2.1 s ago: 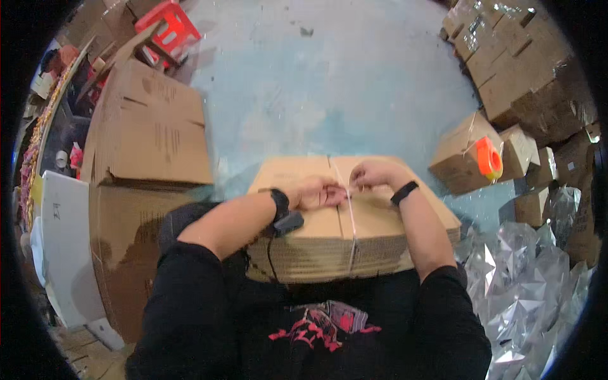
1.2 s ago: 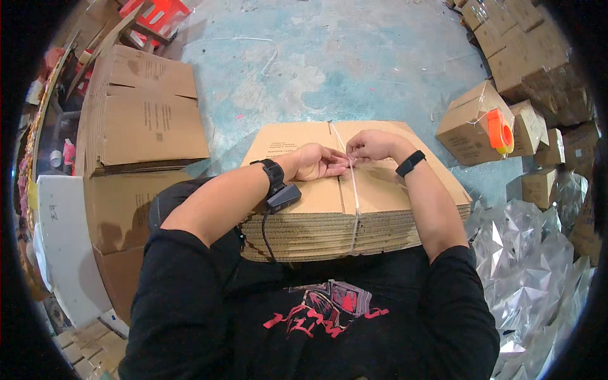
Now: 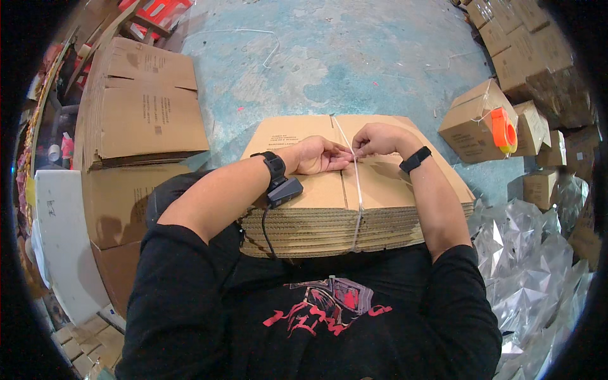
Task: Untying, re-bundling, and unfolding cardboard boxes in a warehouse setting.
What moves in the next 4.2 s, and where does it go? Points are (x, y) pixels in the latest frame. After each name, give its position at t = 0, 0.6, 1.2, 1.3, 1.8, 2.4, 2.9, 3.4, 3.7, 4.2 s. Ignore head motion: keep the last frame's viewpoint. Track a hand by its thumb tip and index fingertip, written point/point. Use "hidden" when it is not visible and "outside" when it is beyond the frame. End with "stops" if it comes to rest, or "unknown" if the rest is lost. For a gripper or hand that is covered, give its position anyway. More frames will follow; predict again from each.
white plastic strap: (356, 167) (356, 170) (354, 168) (353, 168) (347, 165) (346, 166) (345, 167) (344, 167) (339, 168) (344, 168)
right hand: (360, 155)/(361, 155) (363, 166)/(363, 166) (360, 161)/(364, 164) (361, 156)/(364, 157) (362, 155)/(342, 144) (354, 157)/(342, 152) (353, 158)/(342, 150) (351, 162)/(343, 152) (345, 159)/(339, 149) (350, 157)/(347, 152)

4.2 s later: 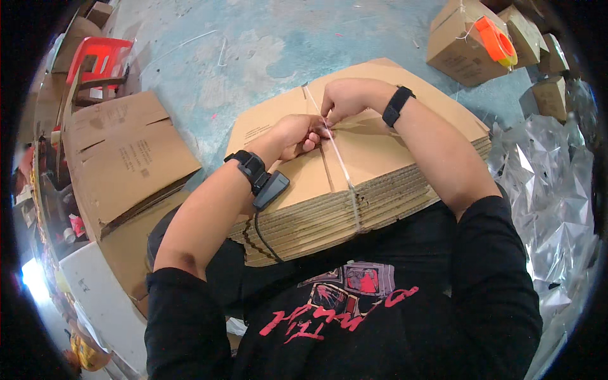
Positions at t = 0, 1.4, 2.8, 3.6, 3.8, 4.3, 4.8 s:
bundle of flattened cardboard boxes: (351, 160) (348, 156) (351, 157) (351, 153) (351, 153) (348, 162) (340, 155)
white plastic strap: (332, 139) (333, 137) (329, 139) (329, 137) (375, 195) (381, 209) (378, 213)
left hand: (319, 121)/(327, 128) (325, 124)/(333, 126) (315, 123)/(329, 118) (314, 119)/(326, 120) (312, 116)/(324, 119) (349, 153)/(340, 138) (331, 218)/(339, 167)
right hand: (332, 124)/(328, 119) (334, 121)/(334, 118) (333, 88)/(335, 85) (340, 101)/(343, 97) (336, 104)/(341, 106) (368, 164)/(394, 149) (377, 203)/(395, 194)

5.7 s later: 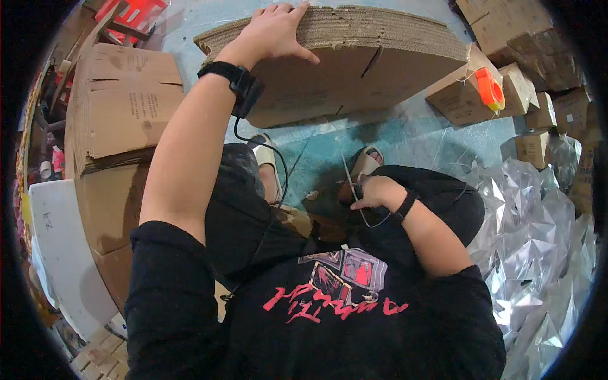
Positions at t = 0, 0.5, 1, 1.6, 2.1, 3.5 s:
bundle of flattened cardboard boxes: (337, 65) (333, 68) (305, 77) (318, 68) (323, 62) (329, 63)
white plastic strap: (361, 204) (349, 202) (340, 189) (339, 171) (350, 173) (423, 160)
left hand: (313, 61)/(304, 6) (318, 58)/(303, 6) (334, 55)/(321, 1) (313, 58)/(296, 14) (324, 49)/(307, 6) (321, 55)/outside
right hand: (356, 208)/(366, 193) (350, 204)/(359, 196) (351, 166)/(357, 160) (334, 147)/(342, 152) (344, 148)/(344, 149) (411, 153)/(419, 156)

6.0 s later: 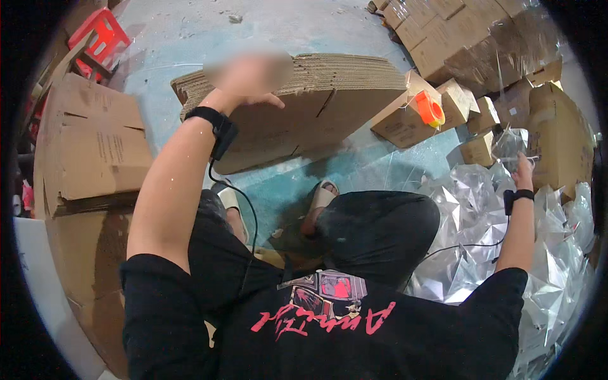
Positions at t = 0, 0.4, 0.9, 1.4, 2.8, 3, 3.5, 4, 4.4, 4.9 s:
bundle of flattened cardboard boxes: (293, 109) (300, 109) (305, 111) (310, 108) (145, 146) (144, 143) (182, 96) (188, 96) (187, 89) (116, 117)
white plastic strap: (525, 158) (483, 118) hidden hidden hidden hidden hidden hidden hidden hidden
left hand: (283, 105)/(275, 52) (282, 104)/(270, 50) (281, 101)/(274, 48) (261, 91)/(253, 42) (142, 146)/(98, 162) (154, 128)/(108, 134) (223, 64)/(179, 57) (220, 63)/(177, 55) (207, 56)/(172, 55) (139, 82)/(110, 91)
right hand: (522, 152)/(521, 157) (477, 122)/(480, 120) (449, 186)/(451, 179) (411, 179)/(410, 176) (397, 183)/(398, 181) (397, 183)/(397, 181) (397, 183)/(398, 181) (392, 180)/(392, 179) (395, 175)/(396, 176) (401, 180)/(403, 183)

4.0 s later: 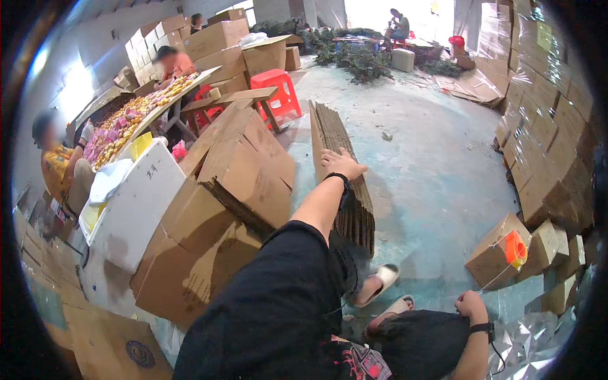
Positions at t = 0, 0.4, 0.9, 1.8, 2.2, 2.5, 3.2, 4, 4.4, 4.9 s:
bundle of flattened cardboard boxes: (342, 176) (341, 171) (294, 161) (272, 155) (296, 165) stops
single printed cardboard box: hidden hidden hidden (282, 161) (299, 156) (305, 158) (377, 186) (473, 257) (468, 230) (455, 193)
left hand: (364, 167)/(338, 147) (357, 158)/(334, 145) (306, 151)/(283, 142) (253, 170)/(240, 152) (276, 172)/(271, 156) (294, 151)/(288, 155) (247, 92)/(259, 93) (452, 270)/(447, 262) (449, 197)/(449, 192) (362, 181)/(369, 176)
right hand: (457, 304)/(458, 304) (461, 300)/(462, 303) (465, 306)/(465, 310) (469, 306)/(469, 310) (466, 308)/(466, 313) (462, 303)/(462, 309) (470, 298)/(473, 296) (462, 291)/(467, 283) (464, 290)/(469, 293) (529, 251)/(512, 250)

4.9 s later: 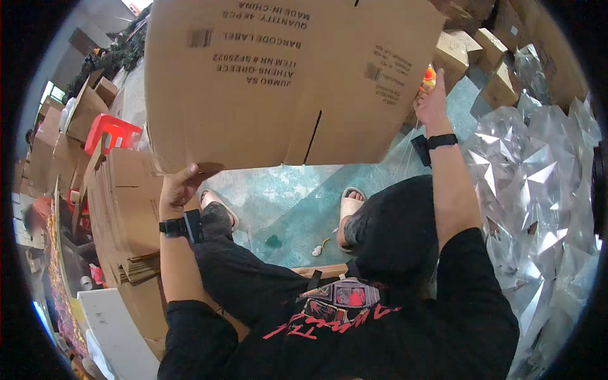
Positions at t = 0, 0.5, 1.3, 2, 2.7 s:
single printed cardboard box: (290, 81) (268, 102) (294, 161) (307, 159) (265, 171)
left hand: (190, 164)/(197, 149) (155, 187)/(164, 177) (216, 172)/(219, 181) (225, 179)/(229, 175) (238, 191)/(233, 179)
right hand: (434, 71)/(413, 80) (439, 71)/(423, 63) (374, 92)/(399, 82) (390, 115)/(398, 83) (308, 152)/(306, 143)

